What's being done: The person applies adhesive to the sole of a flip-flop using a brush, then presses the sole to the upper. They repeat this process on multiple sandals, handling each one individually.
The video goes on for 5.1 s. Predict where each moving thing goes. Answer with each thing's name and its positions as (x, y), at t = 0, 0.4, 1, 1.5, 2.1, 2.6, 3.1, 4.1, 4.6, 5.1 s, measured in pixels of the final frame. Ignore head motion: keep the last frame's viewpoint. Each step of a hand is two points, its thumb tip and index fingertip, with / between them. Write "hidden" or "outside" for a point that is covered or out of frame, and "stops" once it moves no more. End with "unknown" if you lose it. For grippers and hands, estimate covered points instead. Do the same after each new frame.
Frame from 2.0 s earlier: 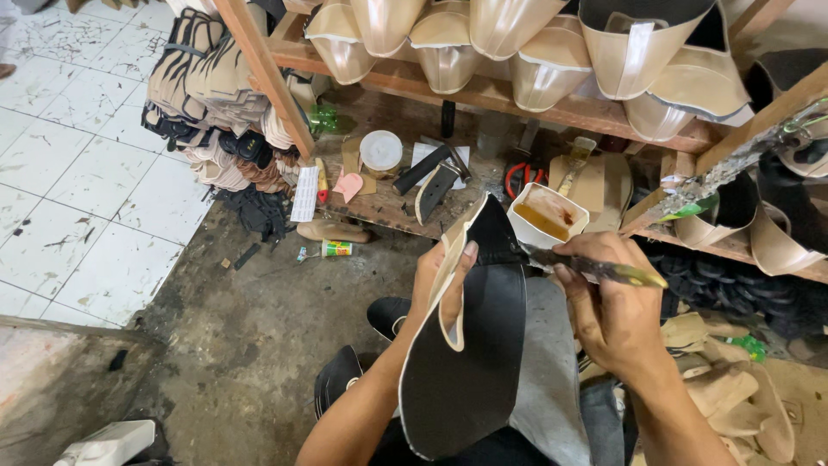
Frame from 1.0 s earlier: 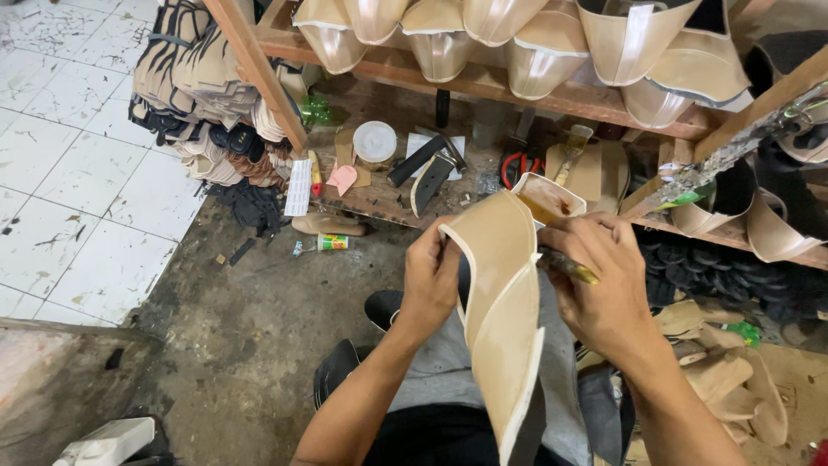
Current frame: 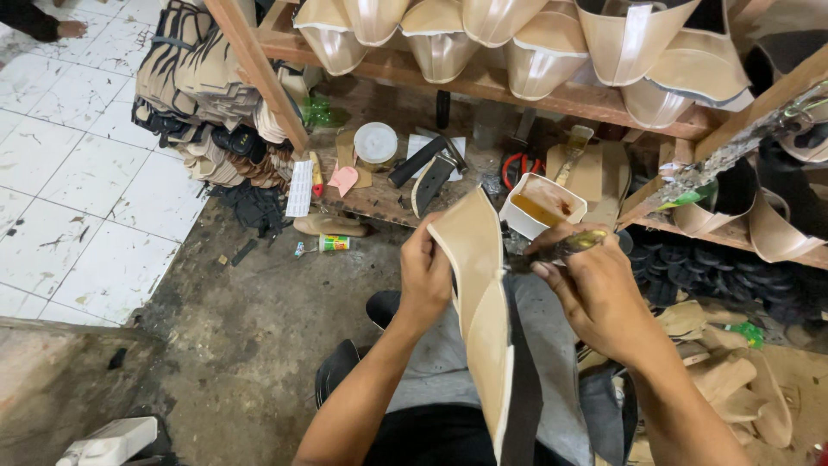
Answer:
glue brush with yellow-tipped handle: (564, 247) (558, 260) (592, 255) (560, 239) (558, 185) (613, 218) (584, 231) (579, 259) (560, 177) (591, 198)
beige shoe upper with black lining: (486, 317) (483, 288) (453, 304) (466, 293) (450, 291) (465, 280) (464, 278) (411, 264) (433, 306) (425, 278)
left hand: (451, 233)/(463, 219) (440, 218)/(449, 202) (415, 211)/(397, 186) (495, 289)/(494, 259) (473, 290)/(483, 277) (488, 283)/(496, 263) (487, 281)/(498, 252) (444, 257)/(443, 235) (476, 300)/(464, 313) (459, 273)/(462, 284)
right hand: (540, 268)/(534, 255) (536, 291)/(533, 275) (559, 279)/(548, 267) (522, 282)/(553, 216) (540, 211)/(553, 204) (574, 231)/(574, 220) (554, 244)/(557, 231) (557, 276)/(554, 265) (544, 209)/(560, 203) (579, 212)/(602, 206)

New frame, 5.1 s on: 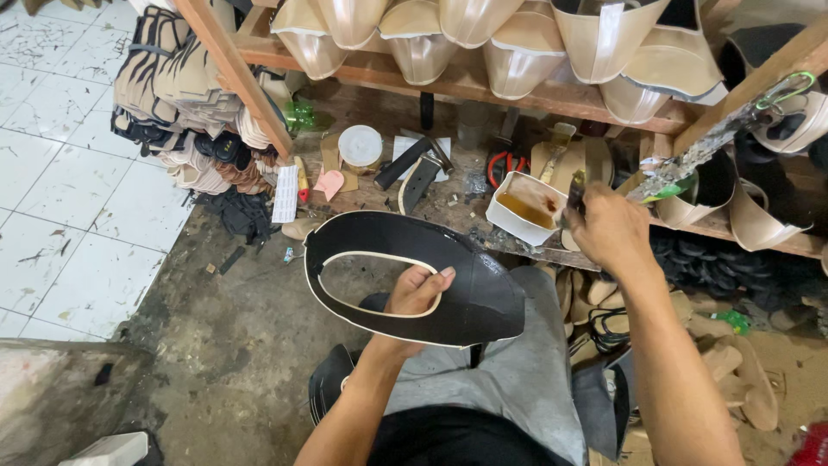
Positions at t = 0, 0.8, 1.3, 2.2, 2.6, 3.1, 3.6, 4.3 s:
glue brush with yellow-tipped handle: (576, 194) (576, 219) (600, 237) (582, 255) (559, 265) (542, 181) (582, 250) (577, 258)
beige shoe upper with black lining: (414, 280) (409, 271) (404, 299) (433, 331) (418, 315) (406, 310) (440, 301) (449, 307)
left hand: (449, 273)/(451, 284) (447, 265)/(452, 270) (445, 258)/(437, 289) (461, 274)/(457, 321) (441, 256)/(425, 299) (450, 305)/(453, 296) (485, 295)/(488, 285) (483, 287)/(465, 301)
right hand: (565, 208)/(587, 201) (552, 244)/(543, 235) (572, 256)/(567, 244) (548, 256)/(552, 243) (538, 281)/(538, 271) (531, 213)/(546, 202) (559, 252)/(560, 241) (553, 267)/(554, 255)

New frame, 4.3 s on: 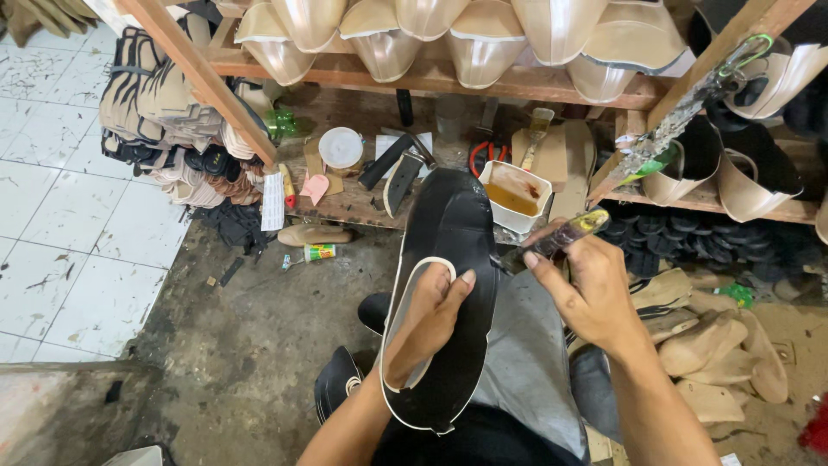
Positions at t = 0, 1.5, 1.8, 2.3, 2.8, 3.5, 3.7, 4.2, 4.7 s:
glue brush with yellow-tipped handle: (556, 241) (554, 263) (545, 272) (533, 281) (579, 227) (559, 225) (548, 226) (637, 248) (608, 324)
beige shoe upper with black lining: (440, 300) (425, 252) (426, 247) (415, 240) (427, 268) (396, 303) (408, 304) (402, 296) (485, 226)
left hand: (472, 278)/(455, 293) (459, 256)/(452, 239) (453, 248)/(444, 240) (442, 242)/(426, 228) (469, 284)/(468, 260) (450, 294)/(462, 300) (464, 314)/(479, 309) (436, 245)/(448, 259) (477, 211)/(488, 212)
right hand: (534, 251)/(534, 239) (527, 272)/(525, 259) (521, 286)/(519, 271) (508, 292)/(509, 277) (541, 237)/(543, 225) (533, 236)/(534, 222) (518, 236)/(520, 222) (592, 250)/(595, 234) (519, 345)/(635, 300)

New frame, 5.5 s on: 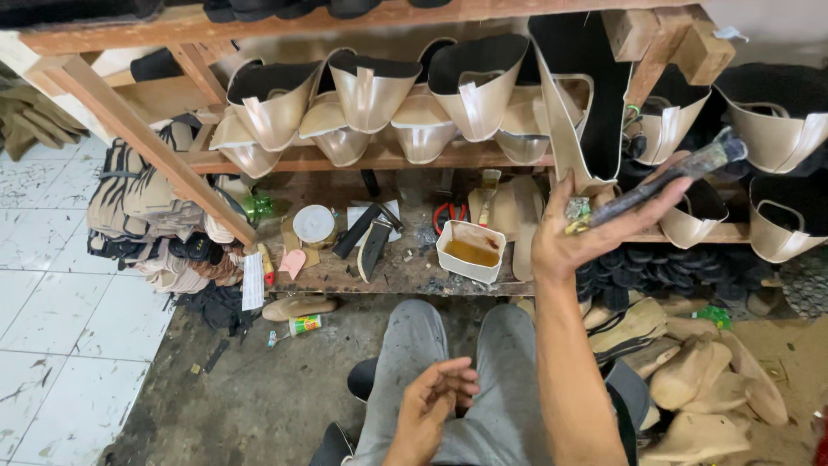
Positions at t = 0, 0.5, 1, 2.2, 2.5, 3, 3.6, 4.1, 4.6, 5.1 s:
glue brush with yellow-tipped handle: (657, 184) (633, 169) (583, 322) (549, 373) (550, 382) (505, 339) (536, 314) (525, 233) (492, 213) (531, 267)
beige shoe upper with black lining: (582, 97) (572, 99) (566, 125) stops
beige shoe upper with black lining: (362, 379) (362, 379) (362, 379) (374, 377) (364, 371) (338, 338) (479, 352) (377, 369) (389, 364) (393, 295)
left hand: (454, 394)/(465, 365) (423, 405)/(433, 371) (358, 373)/(364, 353) (424, 405)/(423, 398) (407, 381)/(397, 378) (377, 423)/(374, 402) (450, 404)/(441, 369) (436, 392)/(444, 386) (420, 394)/(424, 394) (439, 357)/(439, 357)
right hand: (570, 174)/(677, 191) (553, 159)/(657, 166) (532, 323)/(603, 311) (519, 379)/(563, 357) (518, 387)/(564, 366) (476, 367)/(518, 317) (491, 358)/(538, 287) (506, 242)/(511, 232) (482, 236)/(498, 229) (500, 282)/(498, 270)

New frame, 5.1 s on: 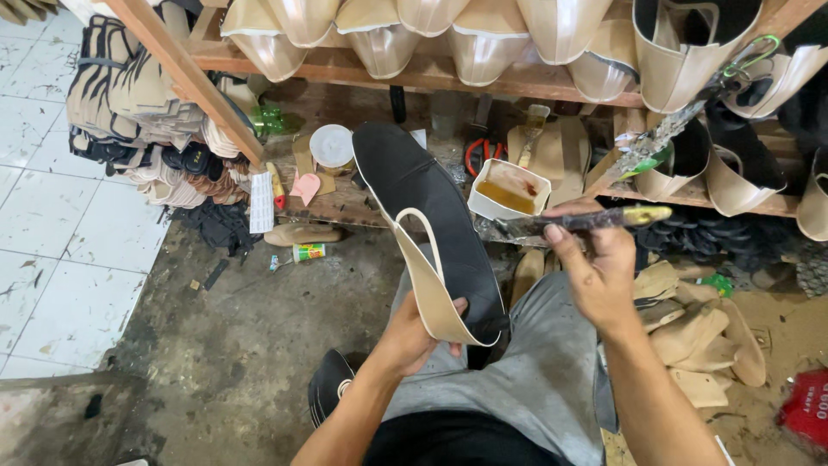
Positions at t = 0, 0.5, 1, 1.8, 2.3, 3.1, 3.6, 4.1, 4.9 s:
glue brush with yellow-tipped handle: (585, 221) (556, 240) (535, 265) (509, 274) (511, 257) (541, 223) (523, 159) (529, 257) (533, 243)
beige shoe upper with black lining: (430, 236) (434, 229) (421, 233) (463, 309) (476, 341) (461, 337) (447, 347) (455, 341) (461, 343)
left hand: (461, 302)/(460, 302) (462, 302)/(462, 306) (450, 277)/(444, 282) (441, 267)/(445, 255) (440, 268)/(443, 245) (430, 264)/(432, 246) (429, 285)/(426, 262) (439, 266)/(445, 255) (445, 267)/(446, 258)
right hand: (546, 233)/(545, 220) (531, 252)/(529, 240) (518, 276)/(518, 264) (503, 283)/(505, 266) (501, 276)/(504, 265) (518, 238)/(523, 234) (509, 194)/(522, 181) (513, 264)/(511, 250) (507, 260)/(508, 248)

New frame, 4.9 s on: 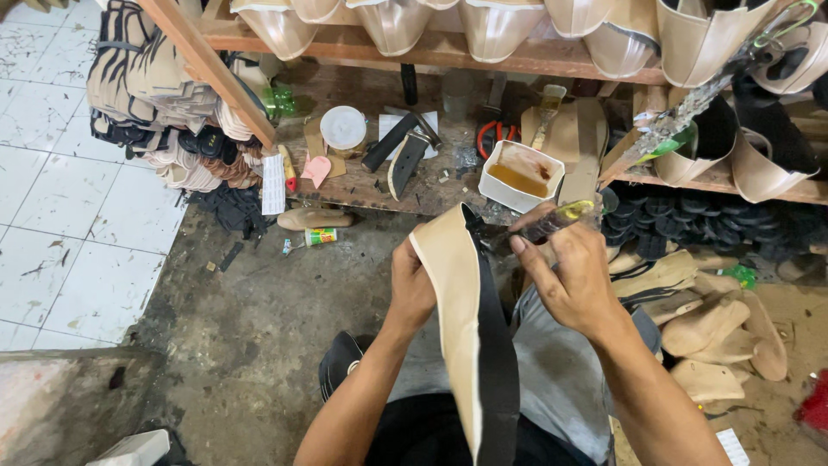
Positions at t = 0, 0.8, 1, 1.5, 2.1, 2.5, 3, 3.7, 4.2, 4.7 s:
glue brush with yellow-tipped handle: (543, 225) (551, 264) (550, 259) (555, 265) (567, 256) (559, 296) (533, 150) (563, 203) (566, 223) (569, 242)
beige shoe upper with black lining: (468, 326) (450, 292) (442, 303) (453, 293) (441, 293) (405, 269) (393, 292) (425, 273) (387, 273) (390, 305)
left hand: (454, 250)/(455, 241) (411, 222)/(393, 197) (476, 272)/(476, 268) (477, 282)/(480, 261) (465, 274)/(466, 258) (428, 240)/(431, 244) (431, 283)/(424, 277) (461, 273)/(466, 278) (423, 261)/(436, 271) (442, 262)/(439, 295)
right hand: (516, 242)/(518, 230) (509, 299)/(534, 237) (511, 285)/(542, 233) (528, 260)/(532, 241) (532, 260)/(529, 248) (534, 298)/(532, 284) (514, 175)/(531, 167) (528, 224)/(525, 215) (542, 240)/(536, 234) (543, 256)/(541, 247)

